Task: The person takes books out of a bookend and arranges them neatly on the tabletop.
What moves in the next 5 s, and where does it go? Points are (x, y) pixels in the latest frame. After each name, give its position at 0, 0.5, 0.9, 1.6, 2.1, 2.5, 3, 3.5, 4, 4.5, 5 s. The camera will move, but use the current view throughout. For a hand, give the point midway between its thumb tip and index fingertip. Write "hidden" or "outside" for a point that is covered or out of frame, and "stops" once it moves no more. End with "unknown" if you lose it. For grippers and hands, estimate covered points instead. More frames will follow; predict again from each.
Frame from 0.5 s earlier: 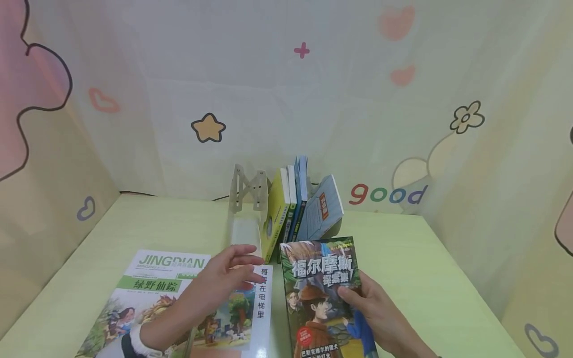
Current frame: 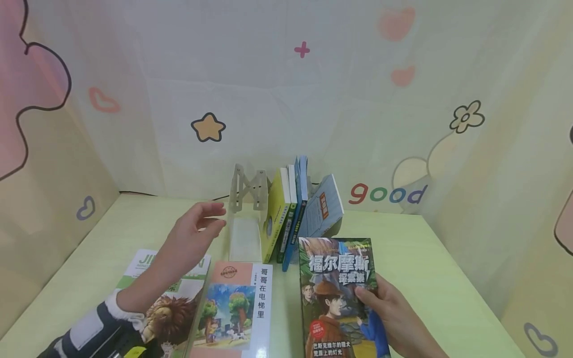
dark Sherlock Holmes book: (341, 301) (358, 302) (369, 302) (371, 304) (362, 308) (345, 314) (328, 316) (320, 317) (317, 318) stops
left hand: (233, 212) (232, 186) (238, 182) stops
right hand: (353, 268) (370, 271) (381, 273) (385, 276) (374, 282) (357, 291) (342, 294) (336, 296) (335, 302) (337, 307) (338, 308)

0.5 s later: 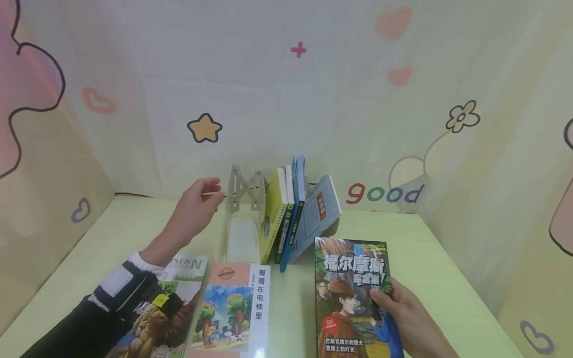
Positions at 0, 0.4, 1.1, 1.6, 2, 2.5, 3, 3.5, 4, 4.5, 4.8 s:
dark Sherlock Holmes book: (355, 302) (366, 302) (368, 304) (360, 308) (343, 314) (326, 317) (318, 318) (315, 318) stops
right hand: (368, 271) (379, 273) (383, 276) (372, 282) (355, 291) (340, 294) (334, 296) (333, 302) (335, 307) (336, 308) (338, 301)

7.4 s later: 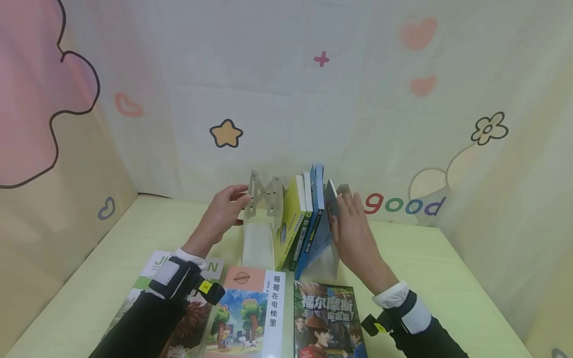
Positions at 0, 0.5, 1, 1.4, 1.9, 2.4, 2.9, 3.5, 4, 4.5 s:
light blue book with orange title: (322, 229) (324, 231) (325, 235) (340, 231) (357, 229) (366, 249) (361, 276) (343, 286) (317, 293) (305, 296)
right hand: (336, 205) (339, 215) (341, 222) (364, 218) (388, 214) (400, 226) (398, 238) (381, 242) (361, 250) (345, 256)

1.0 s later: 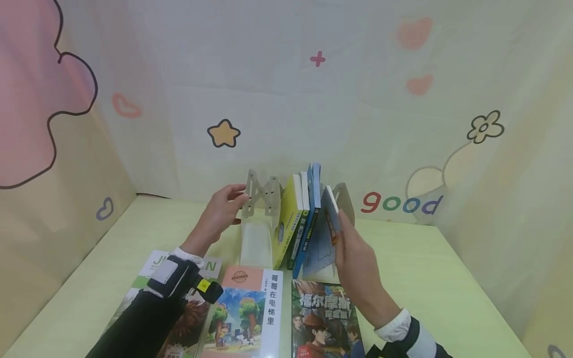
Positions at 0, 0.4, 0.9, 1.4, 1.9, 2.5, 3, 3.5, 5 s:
light blue book with orange title: (322, 234) (337, 230) (353, 227) (362, 247) (357, 273) (339, 284) (314, 291) (301, 294) (281, 256)
right hand: (338, 221) (360, 216) (384, 213) (396, 224) (393, 236) (377, 240) (358, 249) (342, 255) (318, 251)

